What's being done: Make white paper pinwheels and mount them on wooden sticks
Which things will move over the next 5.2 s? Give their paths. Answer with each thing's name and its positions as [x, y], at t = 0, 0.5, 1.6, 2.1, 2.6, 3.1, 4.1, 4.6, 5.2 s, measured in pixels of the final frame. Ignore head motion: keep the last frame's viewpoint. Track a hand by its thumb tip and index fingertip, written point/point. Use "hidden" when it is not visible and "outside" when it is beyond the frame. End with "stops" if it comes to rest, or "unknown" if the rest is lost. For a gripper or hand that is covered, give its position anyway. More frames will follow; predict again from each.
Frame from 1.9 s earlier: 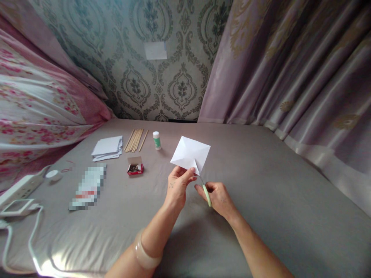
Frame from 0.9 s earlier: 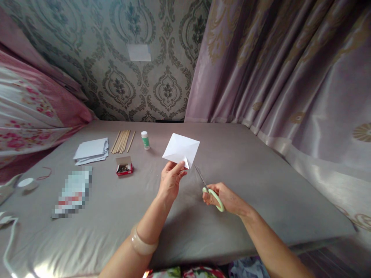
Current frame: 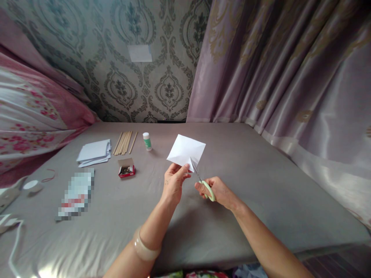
white paper square: [187, 151] [186, 152] [185, 164] [189, 167] stops
green-handled scissors: [202, 182] [201, 181] [300, 192] [292, 196] stops
green and white glue stick: [147, 141] [147, 141] [147, 141] [147, 141] [147, 141] [147, 142] [193, 160] [210, 149] [193, 156]
left hand: [190, 165]/[187, 164] [189, 165]/[187, 164] [193, 174]/[191, 172] [196, 186]/[194, 186] [159, 166]/[160, 164] [151, 145]/[146, 142] [191, 168]/[189, 162] [188, 176]/[190, 175] [190, 182]/[191, 177]
right hand: [193, 186]/[203, 196] [192, 187]/[202, 195] [289, 196]/[309, 204] [253, 180]/[250, 181] [182, 181]/[181, 170] [186, 177]/[187, 166] [198, 167]/[197, 164] [212, 149]/[216, 150] [189, 153]/[192, 152]

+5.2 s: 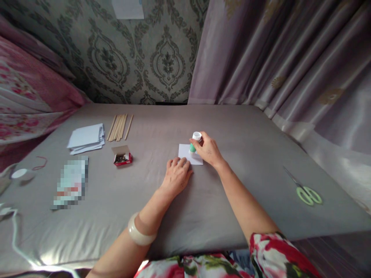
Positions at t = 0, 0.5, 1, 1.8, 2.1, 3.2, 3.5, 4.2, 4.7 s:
right hand: [190, 140]/[193, 138] [186, 146]/[189, 143] stops

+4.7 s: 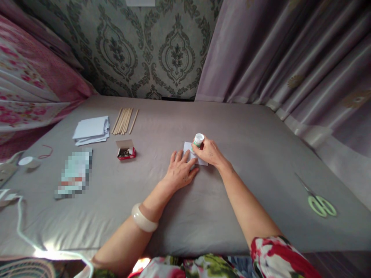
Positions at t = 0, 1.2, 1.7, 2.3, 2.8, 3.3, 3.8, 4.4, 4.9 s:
green and white glue stick: [197, 143] [208, 141] [201, 144] stops
right hand: [194, 144]/[196, 143] [202, 138]/[204, 140] [196, 145]/[196, 144] stops

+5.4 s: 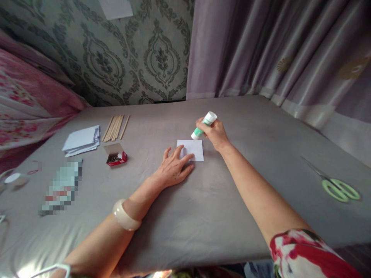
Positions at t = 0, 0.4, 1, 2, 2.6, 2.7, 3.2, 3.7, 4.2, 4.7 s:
white paper square: [191, 151] [191, 151] [191, 151] [191, 151] [186, 152] stops
green and white glue stick: [203, 125] [183, 118] [154, 140] [128, 144] stops
left hand: [192, 167]/[194, 156] [176, 139]/[182, 138] [157, 143]/[155, 139] [135, 149]/[128, 151] [178, 168]/[179, 161] [180, 170]/[183, 163] [183, 169]/[183, 171] [185, 169]/[183, 171] [184, 167]/[184, 168] [184, 167]/[186, 165]
right hand: [196, 124]/[197, 127] [183, 118]/[190, 115] [169, 154]/[172, 150] [191, 161]/[192, 164] [195, 162]/[195, 166] [196, 164]/[195, 168] [188, 169]/[189, 171] [190, 163]/[189, 166] [189, 163]/[191, 159] [189, 163]/[189, 162]

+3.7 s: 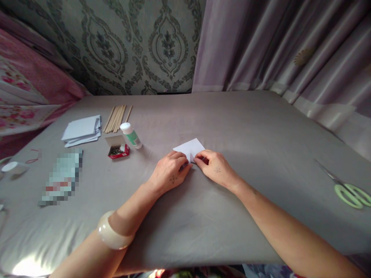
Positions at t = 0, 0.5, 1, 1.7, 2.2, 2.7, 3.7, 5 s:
left hand: [191, 165]/[188, 167] [189, 164]/[190, 164] [190, 163]/[191, 161] stops
right hand: [196, 160]/[194, 162] [195, 160]/[197, 155] [195, 159]/[194, 158] [195, 158]/[194, 160] [196, 158]/[194, 160] [196, 158]/[194, 160] [195, 158]/[194, 160] [210, 147]/[208, 149]

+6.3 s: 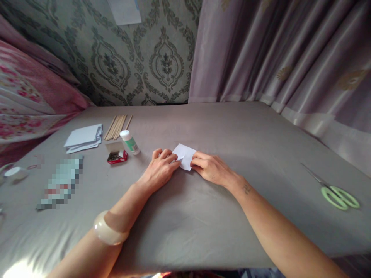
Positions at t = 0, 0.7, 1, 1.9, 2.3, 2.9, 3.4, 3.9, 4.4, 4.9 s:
left hand: [176, 166]/[181, 166] [184, 172]/[183, 173] [184, 171]/[183, 172] [185, 170]/[184, 172] [186, 168]/[186, 167] [185, 169]/[186, 169] [185, 169]/[186, 168] [185, 169]/[187, 168] [184, 170]/[185, 170] [177, 161]/[174, 168]
right hand: [194, 166]/[190, 170] [190, 165]/[187, 167] [189, 163]/[187, 164] [189, 160]/[187, 160] [189, 160]/[187, 160] [189, 160]/[187, 161] [188, 160]/[185, 160] [188, 160]/[185, 161] [190, 162]/[185, 163] [190, 163]/[186, 166]

